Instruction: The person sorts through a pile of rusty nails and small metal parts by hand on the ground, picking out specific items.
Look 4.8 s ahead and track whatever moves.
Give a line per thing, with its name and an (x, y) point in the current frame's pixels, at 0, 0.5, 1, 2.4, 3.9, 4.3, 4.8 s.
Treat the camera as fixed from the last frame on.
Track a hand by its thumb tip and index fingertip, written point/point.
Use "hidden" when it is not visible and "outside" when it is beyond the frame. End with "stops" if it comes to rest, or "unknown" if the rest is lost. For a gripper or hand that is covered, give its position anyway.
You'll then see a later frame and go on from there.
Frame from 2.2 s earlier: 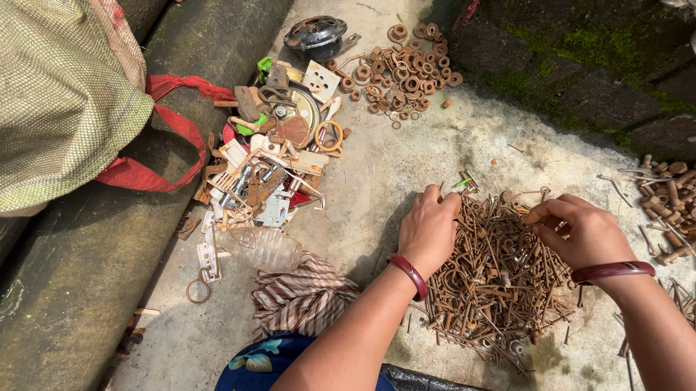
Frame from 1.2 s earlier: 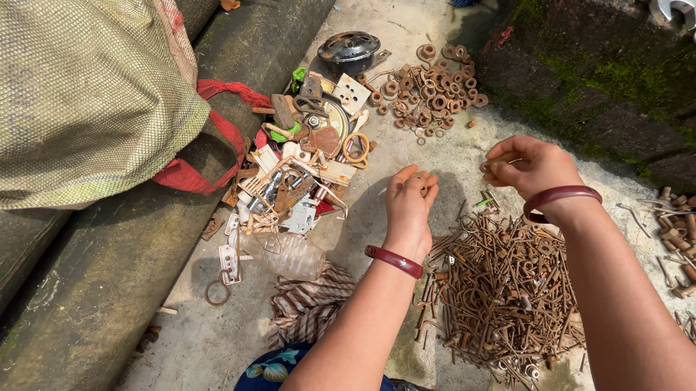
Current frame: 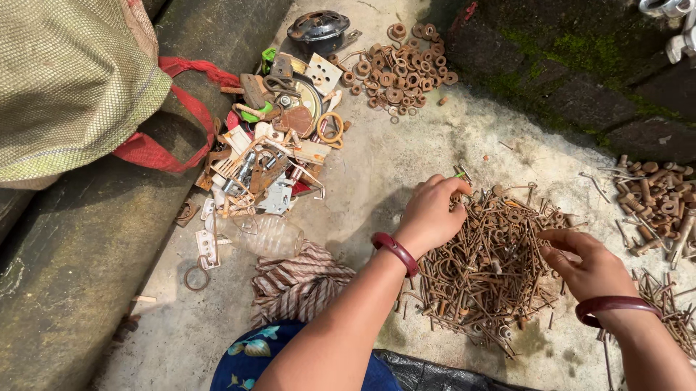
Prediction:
left hand: (462, 206)/(468, 191) (450, 224)/(454, 207) (465, 223)/(461, 206) (451, 218)/(457, 203) (471, 219)/(473, 215) stops
right hand: (540, 250)/(539, 238) (463, 254)/(469, 233) (509, 291)/(523, 233) (565, 252)/(570, 228) (513, 275)/(521, 269) (502, 283)/(511, 265) (666, 268)/(666, 271)

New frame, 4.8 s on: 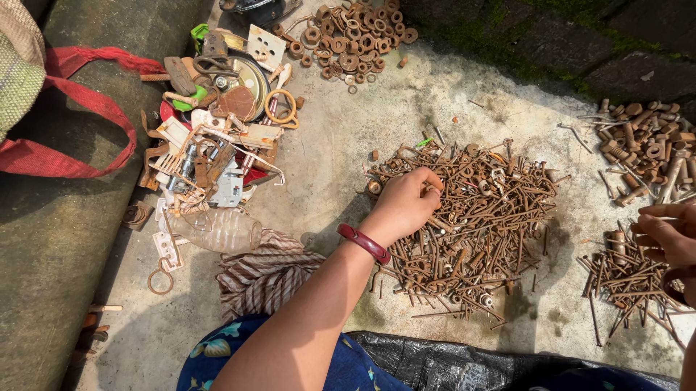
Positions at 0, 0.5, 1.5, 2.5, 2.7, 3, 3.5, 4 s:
right hand: (646, 217)/(647, 219) (504, 277)/(526, 261) (526, 257)/(528, 246) (542, 254)/(544, 247) (507, 254)/(516, 247) (506, 262)/(516, 256) (528, 244)/(529, 235) (500, 257)/(507, 248)

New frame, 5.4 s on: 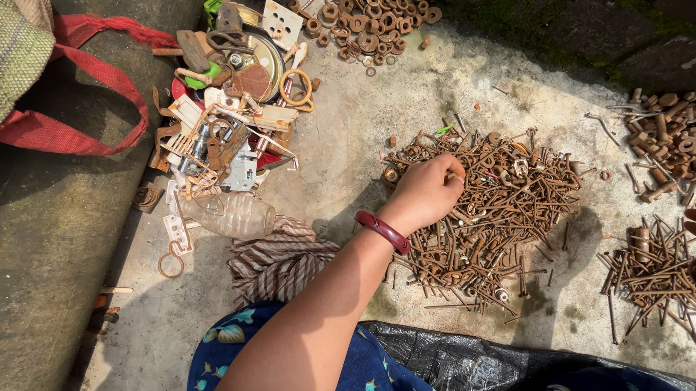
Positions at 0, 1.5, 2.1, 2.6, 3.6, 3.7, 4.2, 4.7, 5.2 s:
shiny silver nut: (501, 294) (501, 294) (501, 294) (501, 294) (501, 294) (501, 294) (563, 253) (666, 158) (666, 158)
small rusty washer: hidden hidden (532, 250) (502, 245) hidden hidden hidden hidden hidden
left hand: (460, 180)/(459, 177) (458, 176)/(459, 172) (511, 239)/(506, 235) (503, 243)/(499, 242) (478, 206)/(475, 202) (476, 198)/(474, 194) (475, 197)/(474, 194) (459, 186)/(466, 189) (451, 174)/(459, 172)
right hand: (655, 200)/(665, 193) (556, 271)/(560, 261) (538, 262)/(533, 242) (528, 252)/(538, 242) (529, 301)/(533, 288) (510, 306)/(520, 292) (569, 257)/(568, 249) (593, 217)/(606, 196) (469, 249)/(459, 213)

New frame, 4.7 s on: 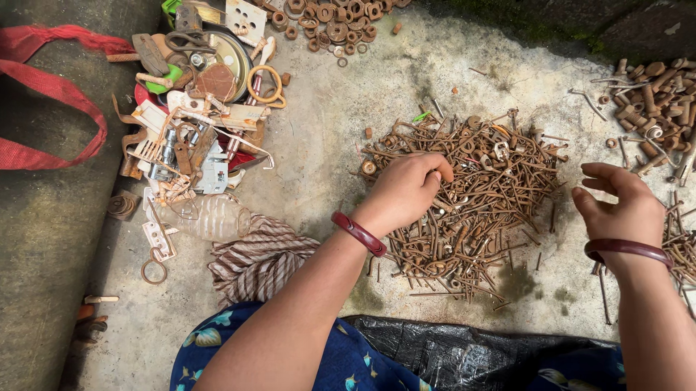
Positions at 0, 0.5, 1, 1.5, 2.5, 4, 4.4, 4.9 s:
left hand: (437, 175)/(445, 177) (427, 163)/(436, 161) (429, 166)/(440, 150) (429, 172)/(436, 161) stops
right hand: (579, 197)/(593, 175) (451, 239)/(438, 203) (545, 192)/(545, 179) (530, 218)/(538, 205) (548, 217)/(550, 205) (527, 210)/(526, 199) (530, 202)/(534, 195) (650, 186)/(658, 163)

